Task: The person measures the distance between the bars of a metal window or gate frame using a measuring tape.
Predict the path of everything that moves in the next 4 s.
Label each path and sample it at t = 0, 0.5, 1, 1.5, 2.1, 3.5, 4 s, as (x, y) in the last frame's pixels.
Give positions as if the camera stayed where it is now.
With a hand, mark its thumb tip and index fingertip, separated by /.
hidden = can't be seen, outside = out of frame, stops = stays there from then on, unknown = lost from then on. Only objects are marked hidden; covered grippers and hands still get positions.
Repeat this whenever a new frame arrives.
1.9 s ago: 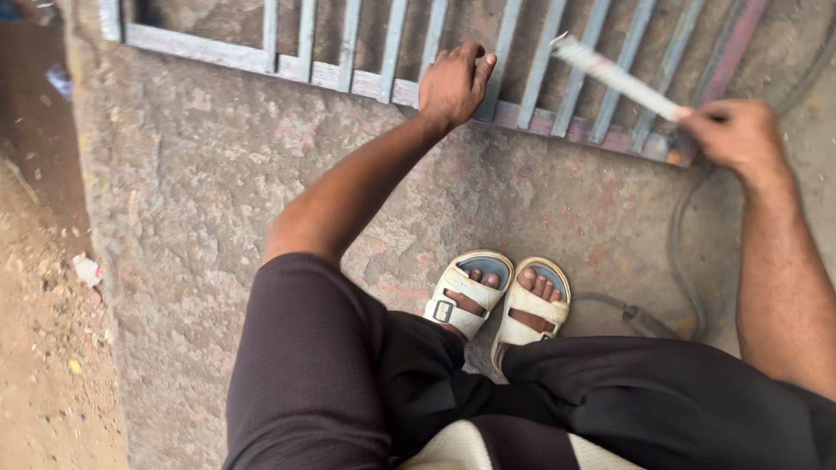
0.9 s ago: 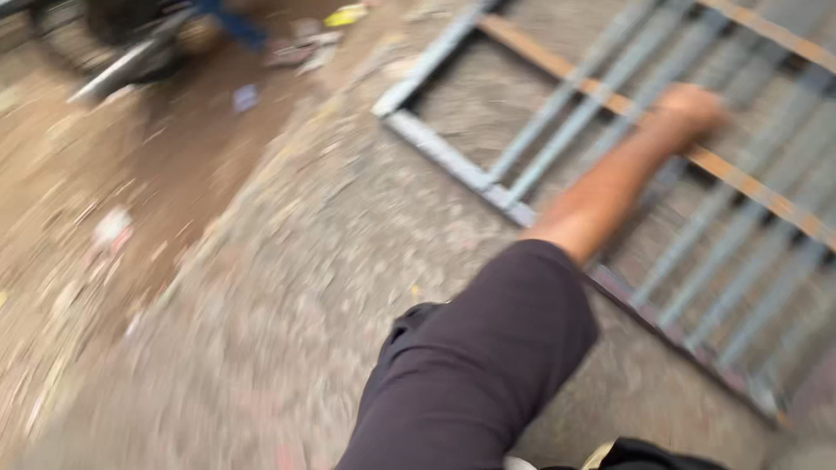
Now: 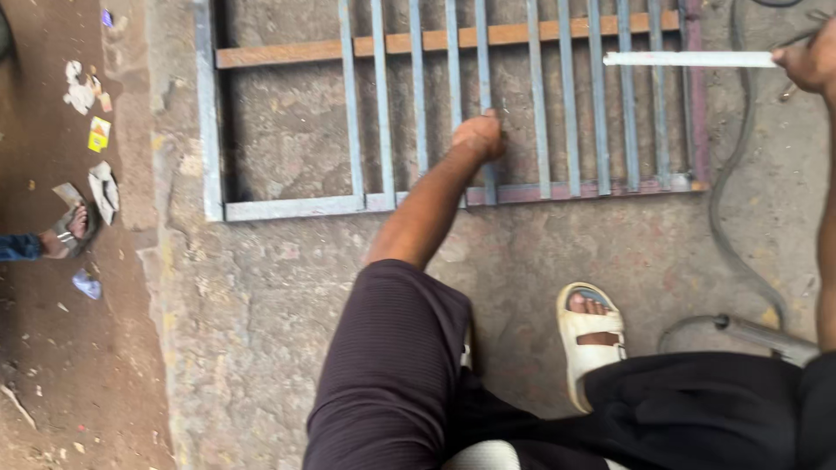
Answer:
measuring tape: (718, 59) (632, 60) (632, 45) (622, 127) (593, 167) (587, 188) (587, 191)
grey metal bar: (483, 65) (477, 73) (485, 68) (492, 117) (505, 135) (505, 148) (506, 149)
left hand: (494, 137)/(489, 119) (487, 142)/(475, 153) (492, 155)/(480, 146) (491, 148)/(480, 158) (507, 144)/(500, 153) (511, 164)/(499, 181) (512, 164)/(501, 181)
right hand: (734, 56)/(783, 62) (675, 62)/(710, 61) (678, 53)/(702, 56) (665, 124)/(685, 113) (632, 167)/(650, 160) (626, 184)/(643, 178) (626, 190)/(643, 182)

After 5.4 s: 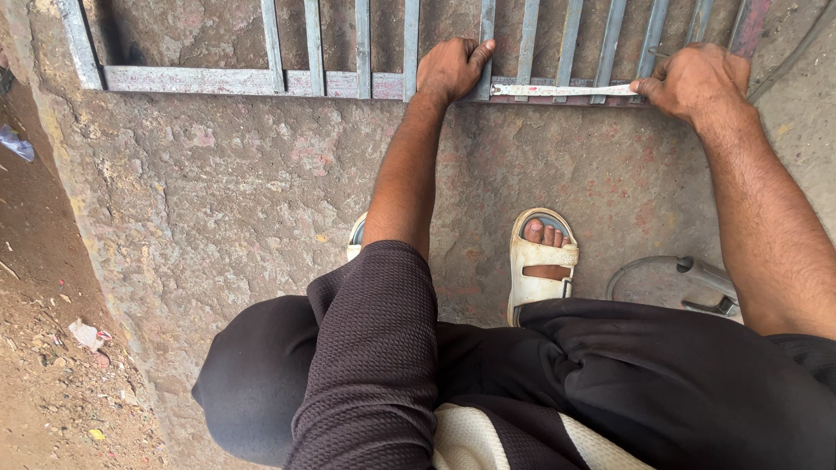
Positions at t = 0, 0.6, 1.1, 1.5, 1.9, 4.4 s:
measuring tape: (584, 91) (584, 90) (583, 89) (584, 88) (585, 88) outside
grey metal bar: (487, 26) (486, 24) (488, 25) (488, 24) (489, 24) outside
grey metal bar: (410, 33) (410, 33) (410, 33) (410, 33) (410, 33) outside
left hand: (491, 44)/(478, 65) (492, 45)/(477, 66) (492, 44)/(479, 62) (492, 44)/(477, 65) (494, 44)/(479, 65) outside
right hand: (635, 92)/(660, 85) (634, 91)/(661, 83) (634, 87)/(660, 79) (634, 87)/(661, 80) (636, 87)/(662, 80) outside

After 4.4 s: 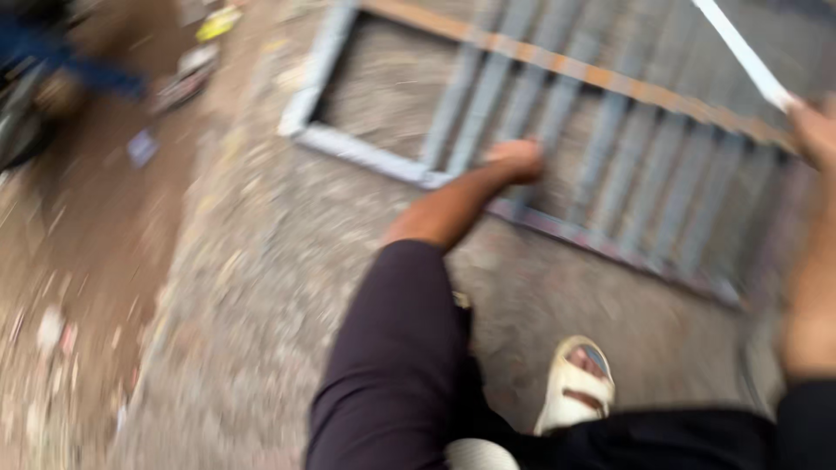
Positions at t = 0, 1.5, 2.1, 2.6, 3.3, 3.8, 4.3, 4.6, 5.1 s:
measuring tape: (754, 65) (749, 119) (676, 199) (633, 246) (640, 221) (694, 133) (700, 135) (659, 218) (613, 247)
grey metal bar: (556, 107) (574, 91) (554, 153) (548, 174) (556, 159) (579, 111) (578, 109) (554, 165) (552, 177)
left hand: (534, 157)/(529, 149) (537, 187)/(547, 139) (557, 173)/(543, 141) (536, 206)/(527, 209) (559, 195)/(537, 179) (562, 169)/(543, 169) (565, 164)/(544, 162) (542, 181)/(525, 188) (546, 207)/(535, 206)
right hand: (787, 111)/(801, 122) (776, 151)/(790, 165) (758, 214)/(780, 218) (675, 255)/(697, 251) (683, 233)/(706, 231) (744, 159)/(754, 172) (750, 164)/(766, 175) (703, 233)/(727, 238) (654, 254)/(671, 258)

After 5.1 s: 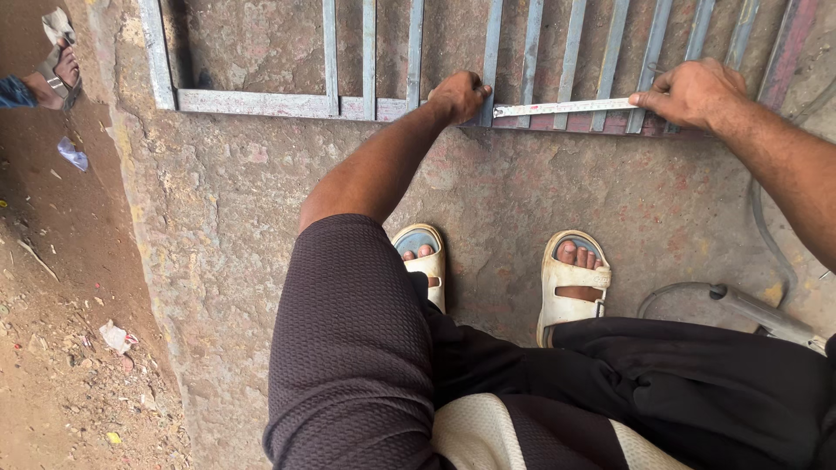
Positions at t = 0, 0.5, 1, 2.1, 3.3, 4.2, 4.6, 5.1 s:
measuring tape: (585, 106) (583, 112) (581, 118) (583, 116) (582, 116) (562, 48) (566, 21) (595, 20)
grey metal bar: (491, 44) (500, 44) (506, 46) (503, 48) (499, 48) outside stops
grey metal bar: (414, 43) (414, 43) (414, 43) (414, 43) (414, 43) outside outside outside
left hand: (492, 87)/(482, 88) (490, 88)/(481, 93) (489, 89)/(481, 88) (492, 88)/(481, 84) (492, 88)/(481, 83) (422, 67)/(413, 70) (436, 67)/(431, 67) (441, 65)/(417, 59)
right hand: (633, 103)/(656, 98) (632, 111)/(653, 103) (628, 120)/(656, 116) (629, 116)/(656, 107) (630, 115)/(664, 117) (609, 43)/(634, 35) (615, 20)/(644, 17) (647, 24)/(674, 17)

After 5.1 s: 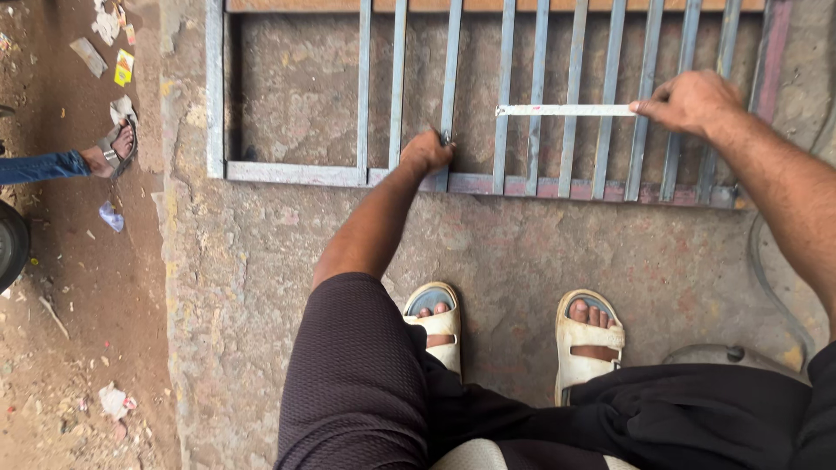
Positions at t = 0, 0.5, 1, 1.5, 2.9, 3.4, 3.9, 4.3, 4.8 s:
measuring tape: (587, 110) (591, 122) (571, 142) (580, 137) (577, 154) (552, 184) stops
grey metal bar: (451, 68) (460, 86) (462, 102) (458, 93) (466, 116) (466, 121) stops
left hand: (455, 145)/(434, 140) (467, 145)/(454, 149) (469, 150)/(455, 149) (455, 144)/(443, 130) (474, 137)/(456, 137) (468, 151)/(461, 161) stops
right hand: (632, 113)/(655, 107) (638, 121)/(661, 111) (619, 139)/(641, 122) (626, 135)/(649, 124) (622, 153)/(645, 143) (591, 185)/(613, 180) stops

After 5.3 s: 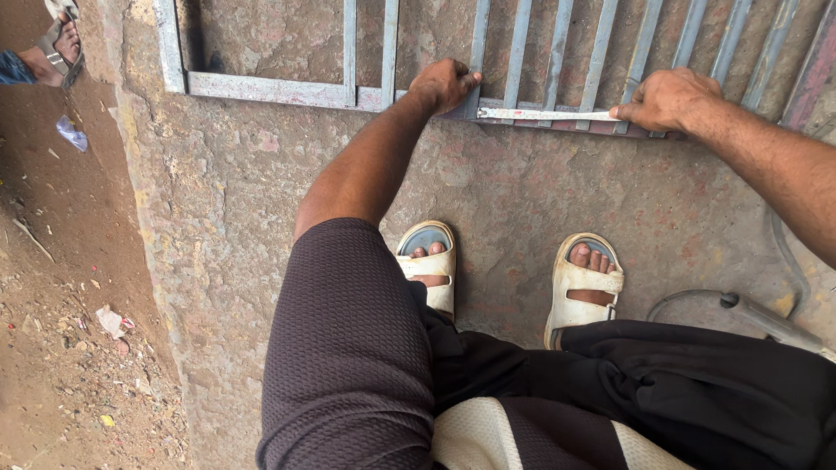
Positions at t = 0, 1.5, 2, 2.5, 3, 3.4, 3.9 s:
measuring tape: (567, 116) (568, 114) (569, 114) (569, 114) (577, 101) (621, 52) (599, 56)
grey metal bar: (478, 42) (479, 43) (479, 42) (480, 41) outside stops
grey metal bar: (389, 40) (389, 40) (389, 40) (389, 40) (389, 40) outside outside
left hand: (480, 75)/(468, 80) (482, 76)/(469, 81) (483, 74)/(469, 82) (483, 73)/(469, 80) (468, 23)/(451, 28) (396, 20)/(394, 19) (409, 12)/(406, 7)
right hand: (612, 117)/(638, 108) (614, 115)/(644, 108) (615, 115)/(642, 104) (615, 115)/(643, 108) (628, 98)/(652, 87) (674, 60)/(695, 58) (652, 59)/(677, 55)

